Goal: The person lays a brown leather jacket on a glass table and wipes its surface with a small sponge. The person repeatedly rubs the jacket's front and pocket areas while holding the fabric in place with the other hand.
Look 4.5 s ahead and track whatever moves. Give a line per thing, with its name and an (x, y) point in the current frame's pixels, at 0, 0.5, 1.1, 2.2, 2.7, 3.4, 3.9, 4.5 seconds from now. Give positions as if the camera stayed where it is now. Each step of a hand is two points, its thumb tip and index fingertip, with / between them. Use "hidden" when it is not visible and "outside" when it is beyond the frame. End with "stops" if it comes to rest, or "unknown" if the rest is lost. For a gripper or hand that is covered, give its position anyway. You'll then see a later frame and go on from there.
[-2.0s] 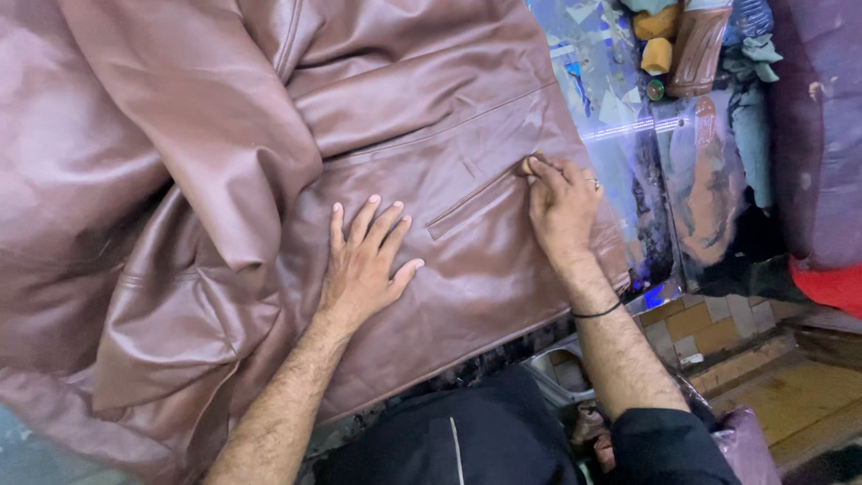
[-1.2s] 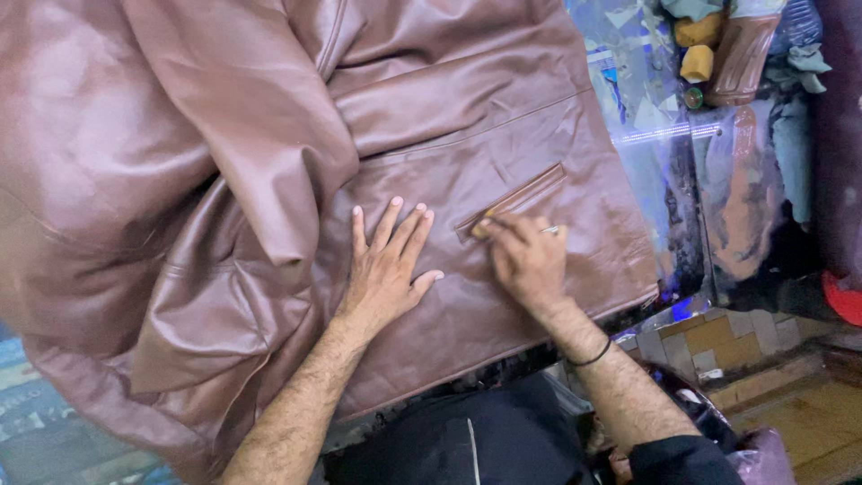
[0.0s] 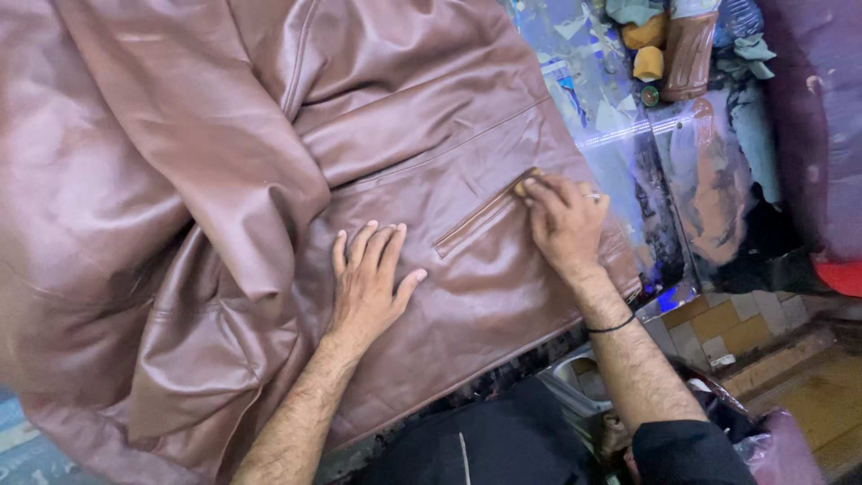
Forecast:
small brown-stained yellow sponge: (525, 185) (549, 125) (544, 115) (458, 151) (470, 139) (433, 156) (540, 107) (420, 184)
left hand: (421, 276)/(400, 228) (443, 176)/(453, 131) (447, 174)/(455, 126) (443, 179)/(442, 123) (406, 216)/(372, 145) (402, 218)/(370, 145) (401, 219)/(368, 147) (406, 240)/(374, 146)
right hand: (540, 199)/(533, 185) (565, 135)/(549, 134) (563, 129)/(548, 122) (495, 152)/(484, 142) (465, 160)/(455, 147) (445, 175)/(434, 166) (538, 123)/(527, 117) (447, 198)/(431, 195)

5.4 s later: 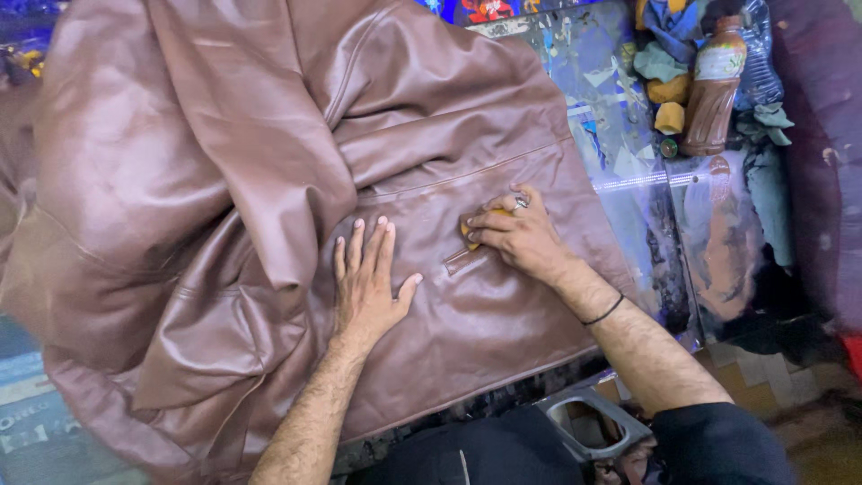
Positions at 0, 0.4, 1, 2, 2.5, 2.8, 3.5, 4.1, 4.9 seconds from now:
small brown-stained yellow sponge: (470, 232) (470, 203) (480, 214) (491, 224) (596, 181) (481, 260) (486, 256) (632, 162) (611, 201)
left hand: (417, 279)/(390, 223) (425, 284)/(396, 228) (436, 287)/(414, 237) (444, 292)/(421, 240) (443, 293)/(420, 241) (448, 290)/(423, 238) (446, 292)/(423, 238) (445, 290)/(422, 239) (439, 287)/(415, 237)
right hand: (505, 223)/(488, 223) (482, 225)/(465, 228) (492, 236)/(473, 235) (507, 228)/(492, 230) (596, 191)/(586, 183) (512, 266)/(492, 263) (514, 251)/(494, 252) (631, 176)/(624, 167) (618, 216)/(605, 208)

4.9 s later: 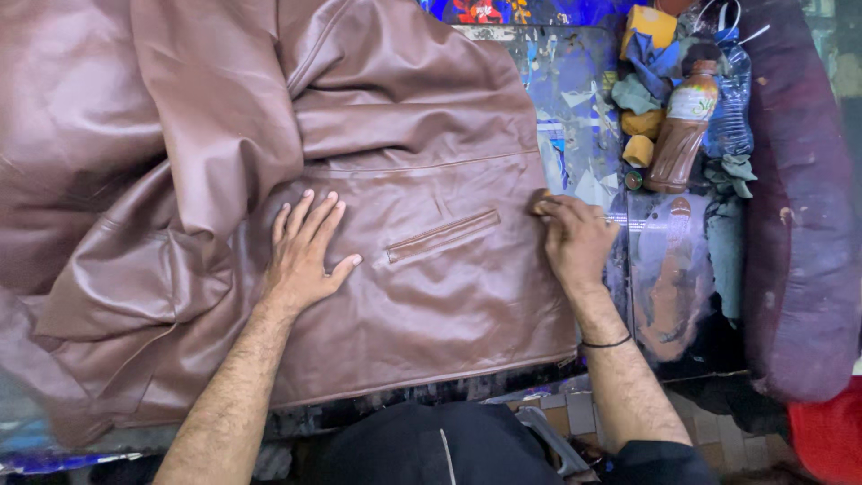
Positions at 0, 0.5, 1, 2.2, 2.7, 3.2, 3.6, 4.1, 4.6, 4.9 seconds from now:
small brown-stained yellow sponge: (540, 205) (391, 313) (401, 359) (658, 359) (670, 246) (668, 288) (566, 331) (454, 326) (437, 327) (423, 325)
brown leather jacket: (267, 185) (267, 185) (267, 185) (267, 185) (267, 185) (267, 185) (267, 185) (184, 162) (146, 133) (46, 125)
left hand: (358, 261)/(340, 204) (351, 250)/(336, 193) (346, 232)/(338, 176) (379, 166)/(387, 130) (370, 162)/(376, 122) (333, 228)/(328, 185) (278, 415)/(269, 364) (265, 415)/(260, 404) (208, 227)/(220, 184) (163, 231)/(190, 193)
right hand: (545, 221)/(534, 211) (411, 333)/(398, 322) (413, 374)/(407, 361) (635, 346)/(651, 337) (668, 259)/(672, 248) (675, 295)/(672, 286) (575, 339)/(590, 324) (470, 337)/(480, 316) (448, 339)/(462, 324) (437, 339)/(451, 322)

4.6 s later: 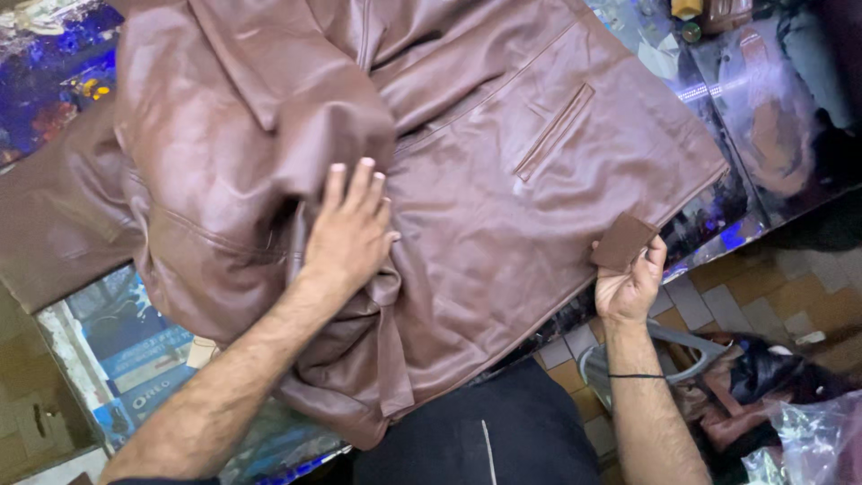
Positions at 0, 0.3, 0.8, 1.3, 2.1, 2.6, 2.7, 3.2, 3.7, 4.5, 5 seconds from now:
small brown-stained yellow sponge: (622, 242) (607, 247) (635, 260) (554, 266) (553, 188) (561, 227) (582, 183) (589, 212) (584, 288) (613, 231) (596, 272)
brown leather jacket: (361, 172) (325, 197) (322, 174) (363, 199) stops
left hand: (393, 239)/(383, 199) (368, 256)/(370, 216) (429, 182)/(427, 135) (473, 265)/(467, 207) (474, 300)/(459, 248) (471, 301)/(459, 256) (469, 304)/(460, 262) (476, 309)/(462, 265) (480, 316)/(464, 273) (491, 337)/(473, 288) (492, 338)/(474, 288)
right hand: (642, 249)/(648, 230) (631, 253)/(636, 233) (656, 272)/(654, 247) (580, 272)/(579, 265) (546, 213)/(536, 208) (567, 244)/(556, 241) (583, 211)/(565, 209) (595, 235)/(581, 234) (617, 286)/(599, 283) (615, 256)/(598, 254) (623, 273)/(608, 268)

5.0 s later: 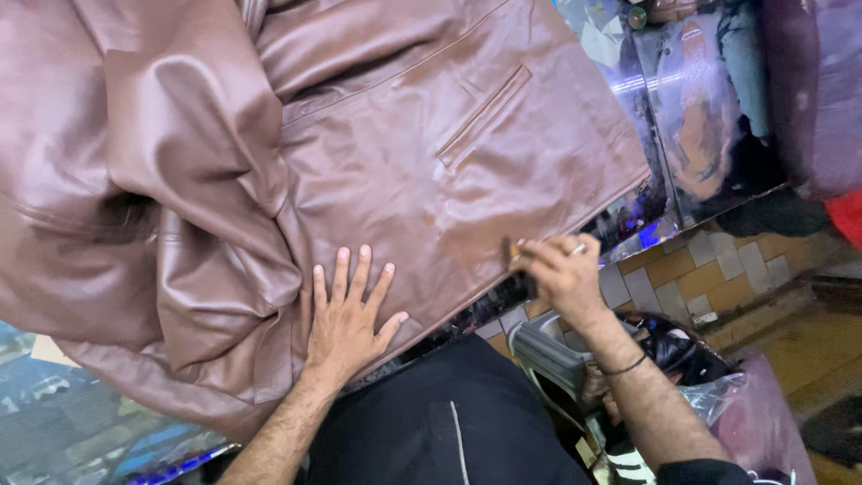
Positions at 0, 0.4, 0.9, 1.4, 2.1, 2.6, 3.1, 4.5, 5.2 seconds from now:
small brown-stained yellow sponge: (513, 255) (482, 245) (487, 257) (464, 307) (450, 209) (423, 208) (446, 137) (429, 144) (374, 131)
left hand: (404, 313)/(390, 261) (405, 314)/(397, 266) (407, 316)/(398, 266) (406, 315)/(397, 265) (389, 234)/(373, 189) (388, 234)/(373, 190) (375, 163)/(368, 128) (368, 139)/(375, 102) (366, 149)/(358, 70)
right hand: (537, 258)/(524, 252) (493, 262)/(480, 261) (491, 280)/(476, 280) (491, 304)/(471, 300) (469, 201)/(460, 207) (457, 208)/(434, 203) (453, 158)/(443, 151) (448, 157)/(433, 152) (410, 119)/(389, 120)

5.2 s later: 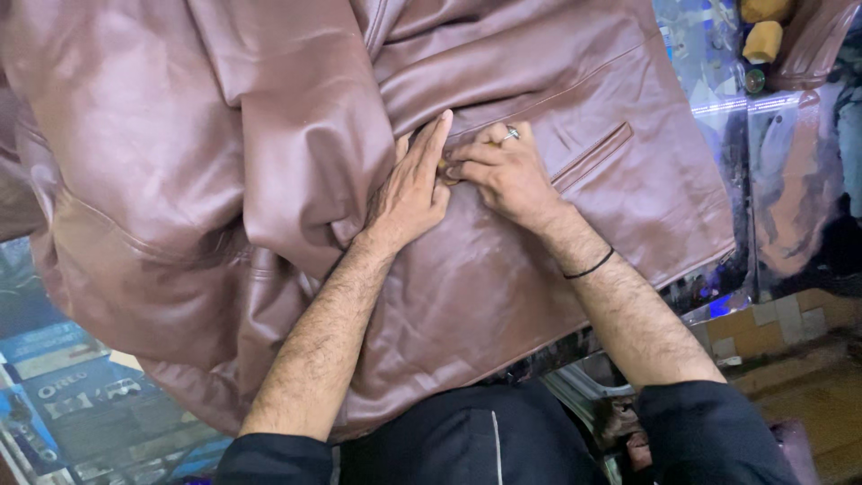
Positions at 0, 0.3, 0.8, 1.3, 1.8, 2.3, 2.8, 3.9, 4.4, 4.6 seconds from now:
small brown-stained yellow sponge: (447, 168) (480, 208) (470, 165) (475, 193) (507, 129) (473, 224) (560, 116) (816, 152) (789, 250) (751, 259)
left hand: (435, 183)/(444, 111) (429, 184)/(446, 116) (429, 213)/(428, 155) (429, 214)/(428, 156) (439, 227)/(417, 171) (438, 230)/(418, 174) (445, 230)/(426, 177) (436, 238)/(420, 185) (430, 227)/(413, 177) (424, 239)/(417, 195)
right hand: (484, 161)/(464, 159) (508, 202)/(497, 206) (503, 169)/(488, 164) (505, 209)/(497, 209) (513, 153)/(506, 143) (502, 230)/(491, 220) (575, 133)/(555, 122) (815, 161)/(823, 151) (787, 262)/(784, 248) (765, 267)/(766, 251)

